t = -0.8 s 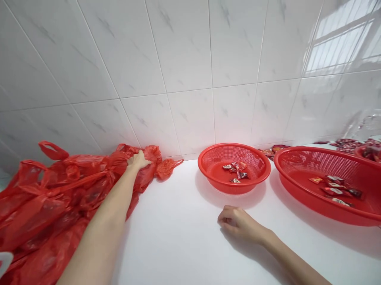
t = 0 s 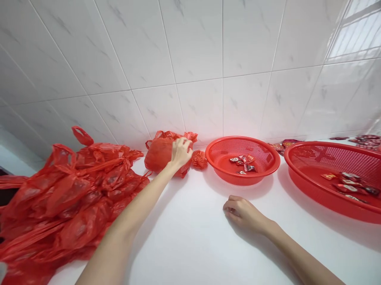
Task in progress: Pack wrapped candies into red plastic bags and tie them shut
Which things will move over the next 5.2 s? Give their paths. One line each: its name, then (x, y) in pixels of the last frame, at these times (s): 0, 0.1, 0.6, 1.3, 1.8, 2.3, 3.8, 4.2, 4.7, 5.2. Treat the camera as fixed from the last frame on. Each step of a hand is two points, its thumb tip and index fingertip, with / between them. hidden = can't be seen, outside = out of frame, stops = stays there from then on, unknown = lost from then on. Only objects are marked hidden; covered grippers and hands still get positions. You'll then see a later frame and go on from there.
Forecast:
thin red plastic bag: (199, 160) (202, 161) (198, 165) (215, 194) (214, 210) (218, 201) (206, 193) (205, 202) (206, 205) (210, 205)
left hand: (189, 151)/(192, 144) (197, 160)/(201, 155) (193, 163)/(195, 164) (193, 185)/(194, 183) (212, 210)/(206, 188) (195, 210)/(196, 178) (185, 194)/(187, 180) (194, 206)/(199, 208) (191, 224)/(202, 212) (187, 216)/(205, 217)
right hand: (231, 212)/(226, 218) (230, 212)/(226, 218) (224, 206)/(220, 197) (230, 196)/(237, 195) (224, 210)/(231, 211) (237, 191)/(241, 187) (229, 204)/(228, 192) (234, 209)/(222, 198) (229, 201)/(221, 196) (226, 206)/(232, 213)

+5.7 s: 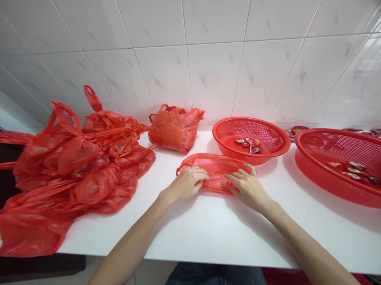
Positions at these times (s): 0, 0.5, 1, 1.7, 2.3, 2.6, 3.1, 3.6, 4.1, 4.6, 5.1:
thin red plastic bag: (214, 173) (214, 177) (215, 180) (217, 181) (217, 177) (218, 179) (219, 182) stops
left hand: (199, 180)/(211, 183) (197, 178)/(204, 169) (203, 177)/(211, 176) (203, 185)/(202, 183) (204, 181)/(210, 183) (203, 186)/(207, 180) (203, 189)/(207, 179) stops
right hand: (231, 183)/(226, 181) (233, 182)/(231, 171) (229, 186)/(230, 174) (233, 190)/(233, 175) (236, 179)/(232, 180) (233, 191)/(233, 181) (235, 196)/(235, 180) (235, 197)/(231, 178) (234, 197)/(232, 181) (236, 185)/(237, 187) (243, 185)/(240, 187)

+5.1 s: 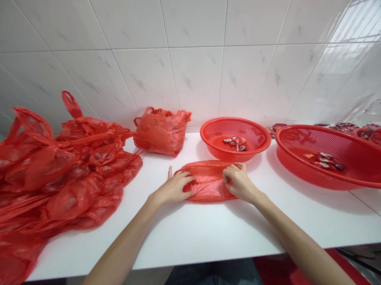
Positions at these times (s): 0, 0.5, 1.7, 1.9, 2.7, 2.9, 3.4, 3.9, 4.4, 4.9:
red plastic colander basket: (235, 139) (235, 139) (235, 139) (235, 139) (235, 139) (235, 139) (235, 139) (235, 139) (236, 136) (235, 127)
left hand: (192, 192)/(197, 183) (193, 186)/(198, 182) (188, 174)/(193, 174) (187, 174)/(193, 174) (176, 166)/(178, 173) (179, 163)/(179, 173) (185, 168)/(184, 170) (188, 170)/(187, 168) (188, 172)/(187, 167) (188, 173)/(187, 175)
right hand: (231, 183)/(228, 185) (232, 181)/(230, 181) (232, 170)/(231, 172) (229, 169)/(230, 172) (232, 160)/(233, 168) (240, 153)/(237, 163) (249, 145)/(246, 156) (247, 148)/(245, 154) (244, 151)/(242, 155) (247, 154)/(248, 155)

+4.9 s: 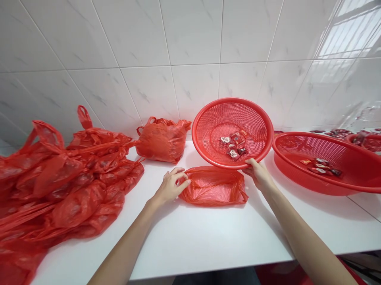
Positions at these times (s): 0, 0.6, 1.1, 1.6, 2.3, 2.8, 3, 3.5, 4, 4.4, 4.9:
thin red plastic bag: (213, 187) (214, 189) (216, 180) (219, 177) stops
red plastic colander basket: (232, 135) (227, 131) (226, 126) (228, 122) (222, 122) (224, 120) (232, 115) (251, 108) (343, 95) outside (336, 144)
red plastic colander basket: (327, 163) (327, 163) (327, 163) (327, 163) (327, 163) (327, 163) (327, 163) (327, 163) (334, 180) (303, 158) (241, 144)
bunch of wrapped candies: (235, 145) (231, 151) (231, 147) (234, 143) (208, 172) (209, 175) stops
left hand: (189, 180)/(188, 182) (191, 183)/(191, 174) (197, 178)/(192, 167) (197, 173)/(193, 163) (196, 172)/(193, 163) (195, 173)/(193, 163) (195, 173)/(192, 164) (193, 172)/(191, 165) (295, 169)/(294, 173) (284, 146)/(282, 149) (217, 143)/(217, 142)
right hand: (245, 160)/(246, 162) (242, 162)/(240, 163) (243, 158)/(241, 163) (243, 157)/(244, 164) (242, 157)/(241, 161) (246, 156)/(243, 159) (249, 154)/(245, 158) (265, 151)/(265, 155) (348, 164)/(353, 170) outside (334, 172)/(329, 175)

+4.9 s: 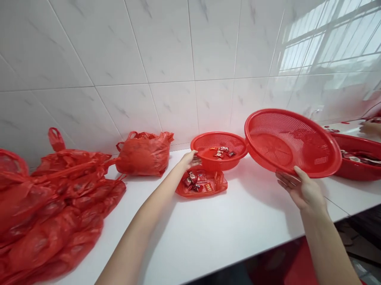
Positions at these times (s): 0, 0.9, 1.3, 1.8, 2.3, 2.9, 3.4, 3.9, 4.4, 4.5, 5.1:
thin red plastic bag: (202, 183) (202, 183) (192, 186) (191, 183) (189, 181) (189, 183) (185, 184) (182, 182) (182, 183) (182, 183) (187, 185)
red plastic colander basket: (289, 143) (286, 156) stops
left hand: (199, 151)/(198, 151) (189, 163)/(189, 165) (183, 187)/(187, 183) (178, 190)/(177, 174) (173, 189)/(172, 173) (186, 196)/(190, 186) (188, 192)/(191, 186) (195, 195)/(194, 184) (195, 191)/(194, 187) (195, 191)/(194, 187) (177, 187)/(178, 181)
right hand: (291, 166)/(289, 169) (249, 170)/(249, 175) (207, 185)/(205, 181) (211, 183)/(208, 181) (214, 181)/(209, 174) (211, 181)/(206, 168) (203, 183)/(199, 179) (196, 190)/(195, 186) (195, 190)/(196, 185) (195, 192)/(195, 185) (207, 181)/(201, 178)

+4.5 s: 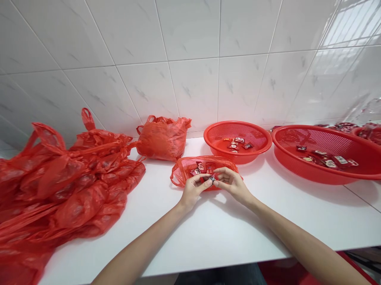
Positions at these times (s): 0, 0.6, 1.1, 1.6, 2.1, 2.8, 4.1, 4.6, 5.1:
thin red plastic bag: (203, 172) (208, 174) (207, 173) (207, 173) (205, 171) (206, 173) (208, 168) (202, 153) (201, 154)
bunch of wrapped candies: (205, 173) (205, 173) (205, 173) (206, 173) (205, 176) (210, 192) hidden hidden hidden
left hand: (213, 181)/(211, 176) (193, 174)/(195, 168) (182, 173)/(181, 163) (183, 174)/(183, 165) (179, 173)/(182, 162) (174, 159)/(183, 150) (197, 124)/(197, 125) (164, 122)/(160, 113) (162, 125)/(167, 117)
right hand: (213, 182)/(214, 175) (226, 172)/(220, 168) (229, 179)/(237, 173) (231, 170)/(237, 173) (230, 167)/(234, 168) (222, 166)/(227, 165) (198, 164)/(193, 139) (225, 116)/(220, 126) (226, 118)/(223, 129)

